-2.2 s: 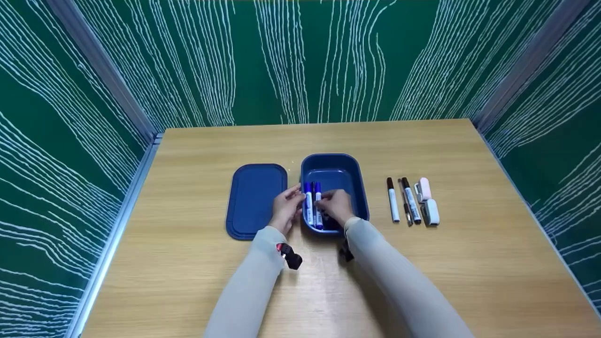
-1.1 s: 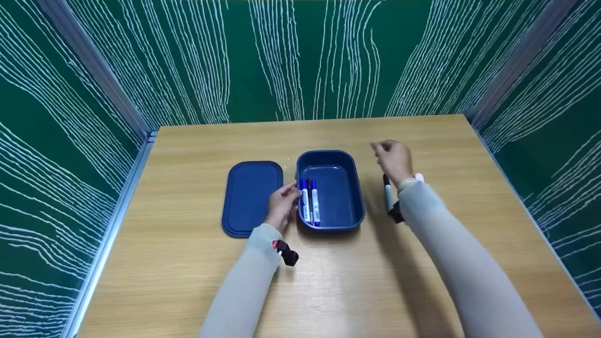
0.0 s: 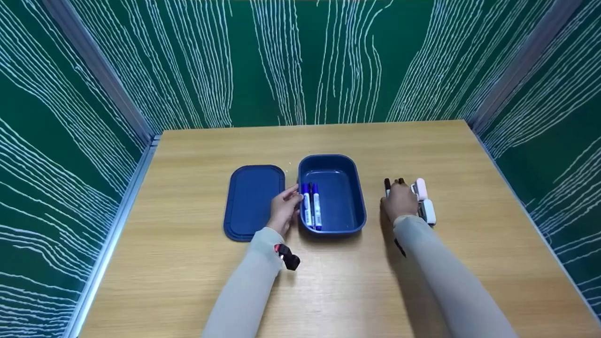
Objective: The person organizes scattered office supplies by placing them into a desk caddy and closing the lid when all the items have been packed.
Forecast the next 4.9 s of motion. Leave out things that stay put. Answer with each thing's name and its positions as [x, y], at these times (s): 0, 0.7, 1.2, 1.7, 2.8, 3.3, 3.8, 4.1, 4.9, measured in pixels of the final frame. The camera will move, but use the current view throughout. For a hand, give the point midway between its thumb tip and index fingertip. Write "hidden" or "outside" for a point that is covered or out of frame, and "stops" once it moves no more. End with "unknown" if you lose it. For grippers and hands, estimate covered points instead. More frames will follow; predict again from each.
white marker with black cap: [391, 200] [389, 200] [389, 200] [384, 201] [379, 191] [368, 187] [357, 189] [350, 190] [329, 197]
right hand: [401, 194] [399, 196] [399, 197] [393, 196] [388, 183] [378, 179] [367, 180] [360, 180] [340, 188]

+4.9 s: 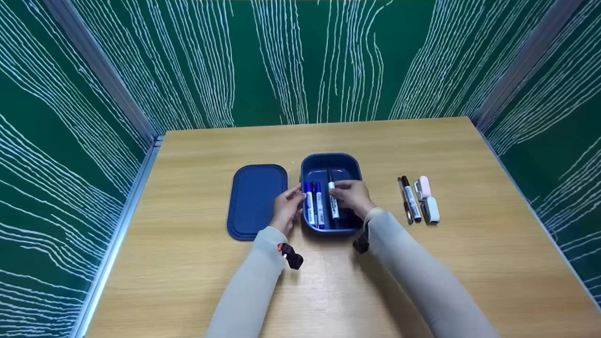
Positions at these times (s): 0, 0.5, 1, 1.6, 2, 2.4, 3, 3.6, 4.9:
right hand: [343, 186] [339, 194] [338, 197] [337, 199] [336, 199] [336, 198] [344, 181] [389, 163] [413, 194]

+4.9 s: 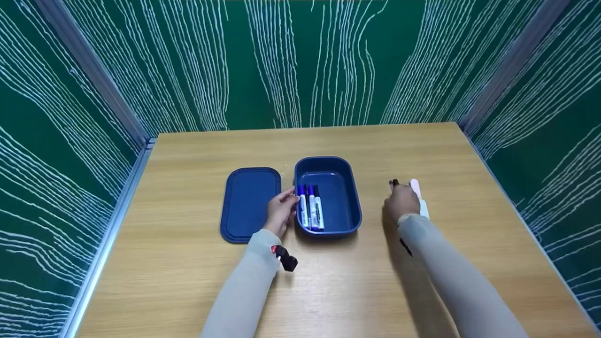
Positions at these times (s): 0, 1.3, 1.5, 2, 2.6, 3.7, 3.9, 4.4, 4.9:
thin clear pen with black grip: [395, 203] [390, 204] [389, 204] [388, 205] [376, 197] [343, 194] [337, 197] [328, 203] [324, 208]
right hand: [404, 197] [406, 198] [405, 198] [399, 200] [385, 188] [354, 185] [348, 187] [339, 192] [335, 198]

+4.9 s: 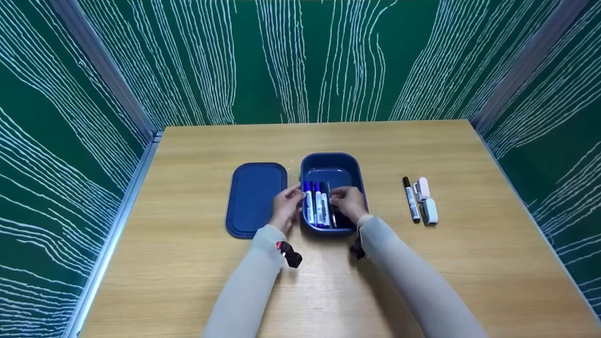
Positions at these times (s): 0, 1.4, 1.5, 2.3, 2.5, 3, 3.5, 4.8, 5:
right hand: [342, 195] [342, 197] [342, 196] [372, 164] [398, 170] [420, 189] [421, 192] [417, 186] [413, 180]

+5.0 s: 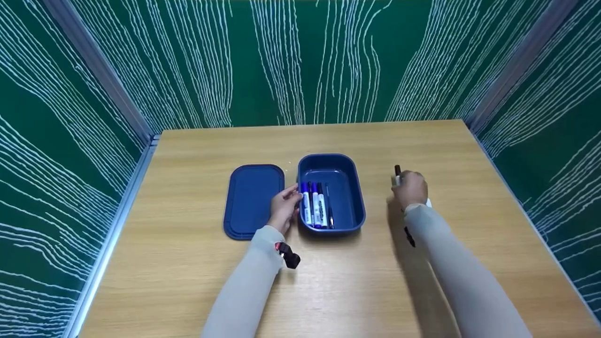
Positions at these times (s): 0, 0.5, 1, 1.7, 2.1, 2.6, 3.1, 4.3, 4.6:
white marker with black cap and black end: [401, 189] [378, 179] [358, 181] [335, 196] [334, 199] [330, 205] stops
right hand: [408, 180] [391, 171] [371, 173] [348, 187] [348, 191] [343, 196] [342, 192] [437, 173] [430, 182]

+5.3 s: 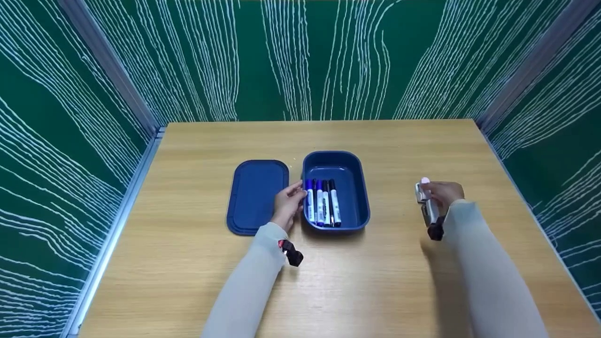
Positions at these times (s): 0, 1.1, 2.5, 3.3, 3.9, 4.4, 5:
small pink stapler: [424, 190] [387, 167] [344, 182] stops
right hand: [437, 184] [400, 159] [353, 180] [356, 181] [364, 167] [425, 154] [442, 198]

